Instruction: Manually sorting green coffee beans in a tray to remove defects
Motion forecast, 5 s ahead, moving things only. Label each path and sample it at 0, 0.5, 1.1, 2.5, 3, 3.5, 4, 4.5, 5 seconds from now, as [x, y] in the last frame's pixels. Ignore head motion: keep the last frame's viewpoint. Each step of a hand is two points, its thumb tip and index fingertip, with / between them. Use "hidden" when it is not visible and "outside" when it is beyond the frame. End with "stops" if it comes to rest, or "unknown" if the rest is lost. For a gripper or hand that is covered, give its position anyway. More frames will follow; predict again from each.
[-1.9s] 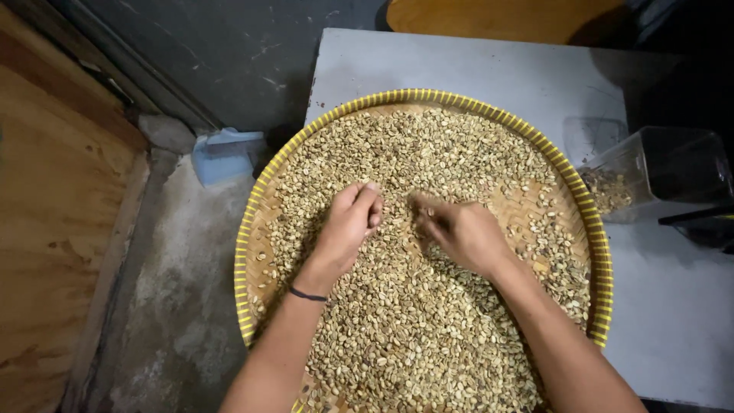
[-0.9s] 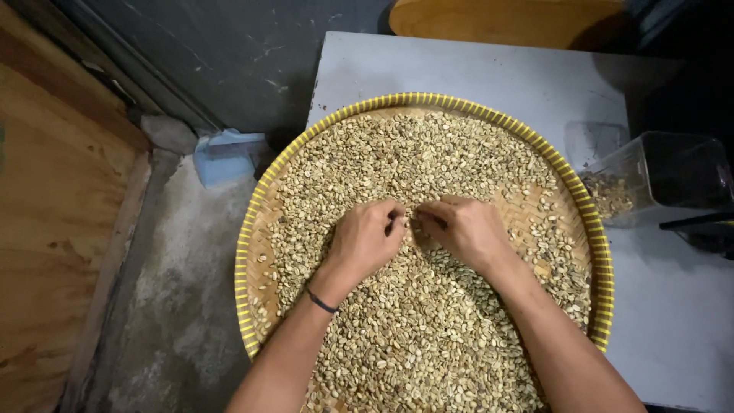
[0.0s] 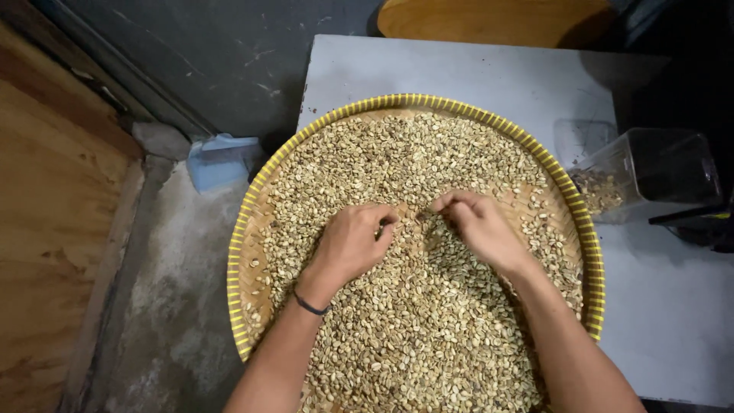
left hand: [389, 231]/[395, 231] [394, 244]/[405, 241] [402, 243]/[400, 247] [406, 267]/[416, 265] [404, 253]/[400, 254] [363, 210]/[362, 209] [454, 253]/[445, 242] [370, 231]/[375, 228] [383, 240]/[387, 237]
right hand: [458, 215]/[434, 218] [444, 229]/[430, 222] [424, 254]/[414, 248] [445, 238]/[447, 235] [456, 244]/[444, 258] [444, 246]/[440, 244] [475, 203]/[467, 198] [447, 220]/[429, 217] [412, 245]/[400, 230]

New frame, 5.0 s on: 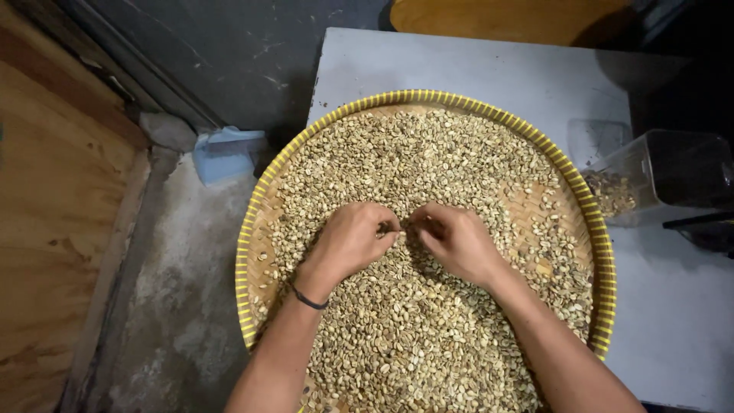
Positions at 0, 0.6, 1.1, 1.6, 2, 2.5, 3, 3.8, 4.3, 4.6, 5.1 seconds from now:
pile of green coffee beans: [421, 262] [421, 262] [421, 262] [421, 262] [421, 262] [421, 262] [399, 253] [394, 254] [398, 231] [403, 230] [425, 240]
small handful of defective coffee beans: hidden hidden hidden [397, 220] [480, 236] [564, 271] hidden hidden hidden hidden hidden
left hand: [392, 235]/[396, 233] [379, 234]/[382, 232] [385, 224]/[382, 227] [390, 191]/[402, 197] [470, 213]/[503, 210] [551, 240]/[548, 199] [506, 302]/[489, 240] [539, 273]/[533, 221] [480, 206]/[478, 165] [423, 209]/[423, 163] [424, 277]/[418, 226]
right hand: [421, 241]/[408, 226] [415, 238]/[403, 230] [414, 243]/[418, 237] [448, 202]/[453, 211] [497, 208]/[477, 207] [554, 235]/[551, 239] outside/[723, 189] [713, 164]/[699, 139] [475, 314]/[491, 248] [456, 286]/[474, 229] [451, 253]/[462, 195]

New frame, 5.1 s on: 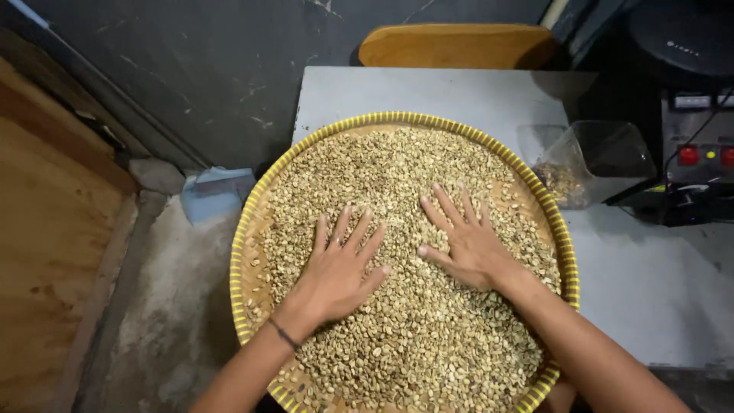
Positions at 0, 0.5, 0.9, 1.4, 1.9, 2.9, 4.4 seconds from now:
left hand: [390, 269]/[384, 229] [424, 334]/[430, 278] [420, 274]/[414, 230] [381, 238]/[378, 203] [407, 286]/[385, 231] [419, 278]/[414, 228] [361, 264]/[358, 225]
right hand: [413, 249]/[421, 201] [419, 250]/[419, 199] [426, 267]/[427, 224] [377, 246]/[385, 208] [416, 285]/[424, 233] [462, 245]/[455, 216] [418, 268]/[417, 223]

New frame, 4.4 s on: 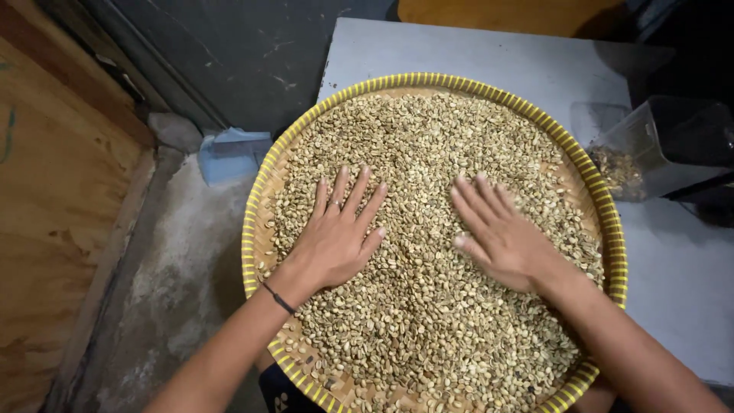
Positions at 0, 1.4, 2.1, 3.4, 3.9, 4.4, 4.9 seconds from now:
left hand: [385, 228]/[384, 186] [389, 183]/[387, 150] [416, 209]/[404, 166] [397, 225]/[392, 188] [397, 226]/[399, 186] [419, 206]/[425, 204] [423, 218]/[431, 211]
right hand: [448, 237]/[449, 189] [415, 239]/[412, 190] [490, 205]/[473, 176] [409, 254]/[407, 200] [450, 225]/[446, 186] [487, 207]/[481, 197] [456, 220]/[453, 212]

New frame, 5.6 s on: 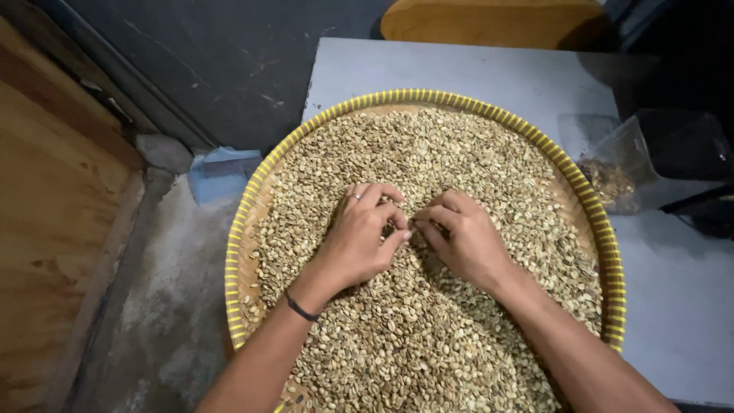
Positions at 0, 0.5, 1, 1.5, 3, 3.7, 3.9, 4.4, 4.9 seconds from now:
left hand: [401, 237]/[399, 234] [385, 202]/[385, 207] [381, 185]/[395, 181] [391, 227]/[400, 226] [403, 249]/[405, 245] [396, 208]/[402, 209] [404, 220]/[404, 216] [423, 272]/[426, 275] [410, 230]/[411, 241]
right hand: [425, 230]/[424, 225] [430, 233]/[429, 229] [436, 212]/[435, 205] [428, 231]/[421, 228] [462, 225]/[441, 235] [438, 251]/[433, 250] [466, 225]/[461, 219] [461, 231]/[456, 242] [448, 250]/[439, 247]

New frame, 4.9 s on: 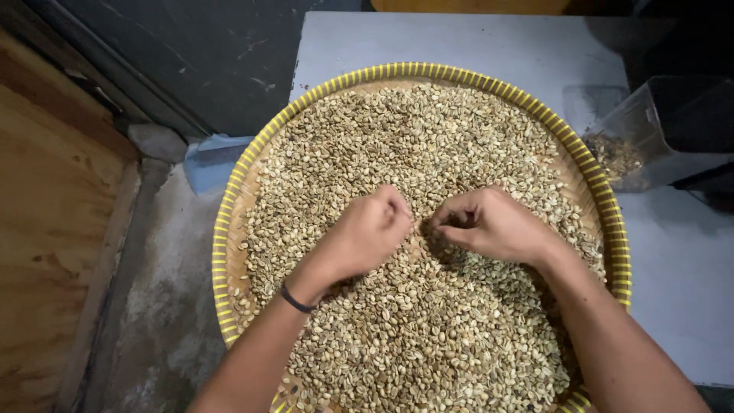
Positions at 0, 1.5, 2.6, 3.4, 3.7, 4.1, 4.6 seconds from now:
left hand: [401, 215]/[403, 227] [384, 231]/[385, 228] [395, 232]/[391, 234] [392, 231]/[398, 229] [394, 224]/[403, 227] [402, 219]/[399, 225] [427, 245]/[430, 248]
right hand: [441, 235]/[432, 233] [420, 227]/[407, 219] [448, 211]/[437, 229] [455, 191]/[456, 197] [464, 198]/[447, 211] [451, 243]/[439, 243] [465, 228]/[454, 230]

